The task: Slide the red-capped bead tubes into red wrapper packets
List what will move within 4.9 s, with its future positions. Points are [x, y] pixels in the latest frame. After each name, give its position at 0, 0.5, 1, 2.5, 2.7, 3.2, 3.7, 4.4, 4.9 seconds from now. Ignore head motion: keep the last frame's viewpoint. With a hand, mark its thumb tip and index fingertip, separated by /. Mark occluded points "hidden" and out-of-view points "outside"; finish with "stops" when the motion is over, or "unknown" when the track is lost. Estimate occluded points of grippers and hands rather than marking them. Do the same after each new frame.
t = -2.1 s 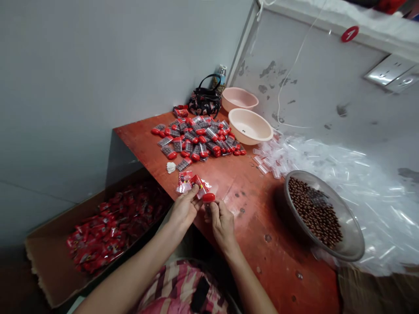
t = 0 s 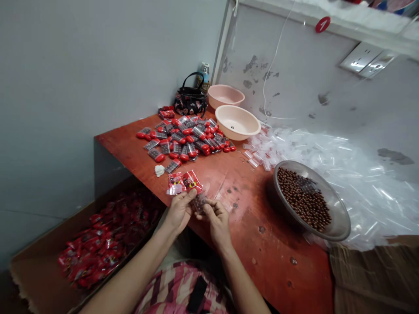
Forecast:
red wrapper packet: [192, 184] [192, 187] [192, 197] hidden hidden hidden hidden hidden hidden
red wrapper packet: hidden hidden [194, 186] [195, 186] [195, 189] [193, 200] [189, 198] [187, 195] [184, 199]
bunch of red-capped bead tubes: [221, 143] [221, 143] [221, 143] [221, 143] [221, 143] [221, 143] [214, 138] [229, 172] [233, 171]
left hand: [197, 191]/[200, 195] [198, 194]/[200, 196] [200, 209]/[203, 213] [192, 195]/[194, 188] [191, 195]/[195, 188] [194, 194]/[196, 195] [191, 197]/[184, 207] [188, 191]/[186, 194] [182, 192]/[180, 191]
right hand: [208, 206]/[205, 203] [207, 209]/[206, 206] [204, 207]/[207, 209] [205, 189]/[204, 184] [203, 188]/[205, 182] [194, 190]/[196, 183] [218, 135]/[222, 130] [234, 173]/[234, 162] [213, 169]/[222, 171]

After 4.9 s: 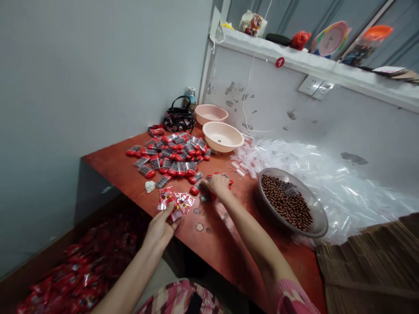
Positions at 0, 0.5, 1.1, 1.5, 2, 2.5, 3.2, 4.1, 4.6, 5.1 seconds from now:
red wrapper packet: [175, 211] [178, 217] [187, 205] [195, 197] [199, 199] [195, 199] [186, 206] [180, 214] [183, 211] [182, 217]
red-capped bead tube: hidden [189, 228] [201, 215] [201, 212] [202, 214] [199, 213] [191, 221] [180, 226] [185, 224] [183, 227]
left hand: [174, 205]/[172, 204] [174, 206]/[174, 206] [185, 200]/[183, 199] [195, 197]/[195, 199] [203, 209]/[203, 215] [200, 210]/[201, 213] [189, 212]/[194, 211] [176, 223]/[181, 220] [183, 221]/[186, 226] [186, 226]/[188, 231]
right hand: [203, 180]/[212, 181] [198, 231]/[198, 231] [207, 222]/[207, 224] [206, 219]/[206, 222] [209, 219]/[207, 224] [205, 220]/[206, 222] [200, 226]/[198, 223] [184, 233]/[187, 233] [191, 230]/[193, 231] [189, 228]/[193, 231]

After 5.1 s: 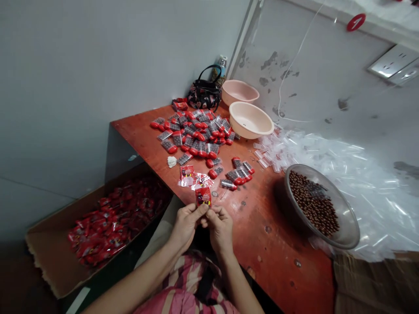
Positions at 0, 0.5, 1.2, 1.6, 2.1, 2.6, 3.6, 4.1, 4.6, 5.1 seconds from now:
red wrapper packet: [202, 181] [202, 181] [215, 188] [197, 195] [194, 192] [196, 189] [211, 185] [216, 188] stops
red-capped bead tube: [228, 185] [228, 185] [228, 185] [228, 185] [228, 184] [227, 190] [212, 202] [214, 202] stops
left hand: [207, 208]/[208, 213] [177, 196]/[169, 178] [211, 197]/[210, 185] [197, 198]/[196, 201] [195, 196]/[195, 197] [194, 186]/[194, 186] [214, 190]/[213, 193] [217, 197]/[214, 202] [217, 198]/[216, 204] [217, 199]/[215, 200]
right hand: [209, 210]/[212, 213] [209, 205]/[210, 206] [217, 188]/[220, 181] [204, 188]/[210, 181] [227, 196]/[221, 196] [226, 196]/[225, 197] [214, 208]/[214, 208] stops

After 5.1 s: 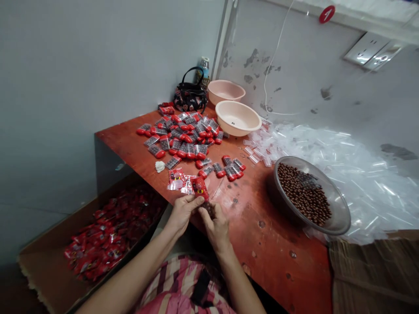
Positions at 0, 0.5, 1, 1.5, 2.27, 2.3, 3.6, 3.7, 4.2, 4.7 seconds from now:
red wrapper packet: [200, 189] [199, 190] [196, 192] [193, 194] [189, 193] [189, 192] hidden hidden hidden hidden
red-capped bead tube: [205, 202] [205, 203] [201, 204] [200, 208] [195, 209] [194, 208] hidden hidden hidden hidden
left hand: [203, 199]/[202, 201] [203, 199]/[202, 202] [201, 203]/[202, 212] [201, 201]/[206, 202] [195, 198]/[205, 200] [194, 197]/[203, 200] [160, 209]/[145, 193] [182, 206]/[180, 190] [197, 199]/[202, 191] [196, 200]/[196, 206]
right hand: [203, 210]/[206, 209] [203, 211]/[205, 210] [201, 212]/[203, 216] [199, 215]/[201, 216] [201, 213]/[196, 210] [201, 213]/[196, 209] [207, 202]/[207, 205] [205, 202]/[205, 205] [207, 194]/[209, 188] [206, 184]/[204, 180]

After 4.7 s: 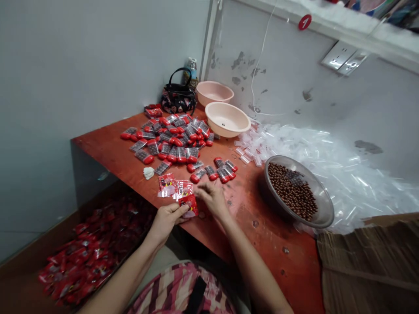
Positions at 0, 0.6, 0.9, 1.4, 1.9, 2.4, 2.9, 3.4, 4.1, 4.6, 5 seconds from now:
red wrapper packet: [189, 207] [177, 197] [182, 194] [193, 194] [193, 195] [191, 193] [189, 198] [179, 201] hidden hidden hidden
red-capped bead tube: [211, 173] [213, 176] [198, 208] [198, 208] [197, 212] [195, 208] [193, 212] [185, 216] hidden hidden hidden
left hand: [189, 207]/[189, 212] [178, 197]/[177, 198] [182, 193]/[180, 193] [194, 197]/[194, 197] [198, 207]/[198, 214] [195, 203]/[198, 206] [193, 208]/[194, 213] [183, 209]/[188, 212] unknown
right hand: [199, 188]/[197, 185] [216, 182]/[212, 178] [203, 216]/[198, 214] [203, 215]/[198, 212] [203, 215]/[196, 217] [201, 212]/[200, 211] [201, 213]/[199, 210] [192, 218]/[194, 214] [186, 212]/[188, 211] [198, 202]/[197, 202] [192, 194]/[195, 185]

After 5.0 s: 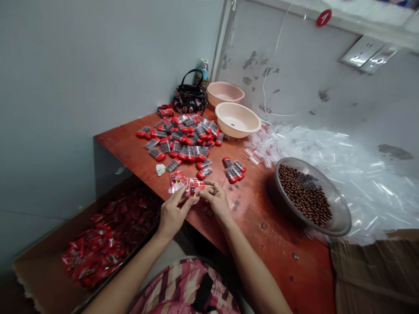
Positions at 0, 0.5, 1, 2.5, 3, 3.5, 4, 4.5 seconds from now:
red wrapper packet: [194, 189] [184, 194] [185, 187] [200, 191] [198, 193] [197, 192] [185, 201] hidden
red-capped bead tube: [204, 173] [202, 173] [202, 206] [203, 210] [201, 210] [198, 208] [191, 209] hidden
left hand: [194, 199]/[194, 188] [188, 195]/[188, 199] [186, 189]/[185, 189] [204, 201]/[204, 207] [200, 203]/[204, 215] [196, 202]/[198, 207] [192, 212]/[194, 213] [182, 203]/[179, 189]
right hand: [201, 191]/[204, 183] [209, 173]/[203, 167] [210, 208]/[203, 207] [210, 208]/[203, 207] [209, 208]/[202, 215] [205, 209]/[199, 207] [194, 210]/[199, 208] [203, 202]/[202, 205]

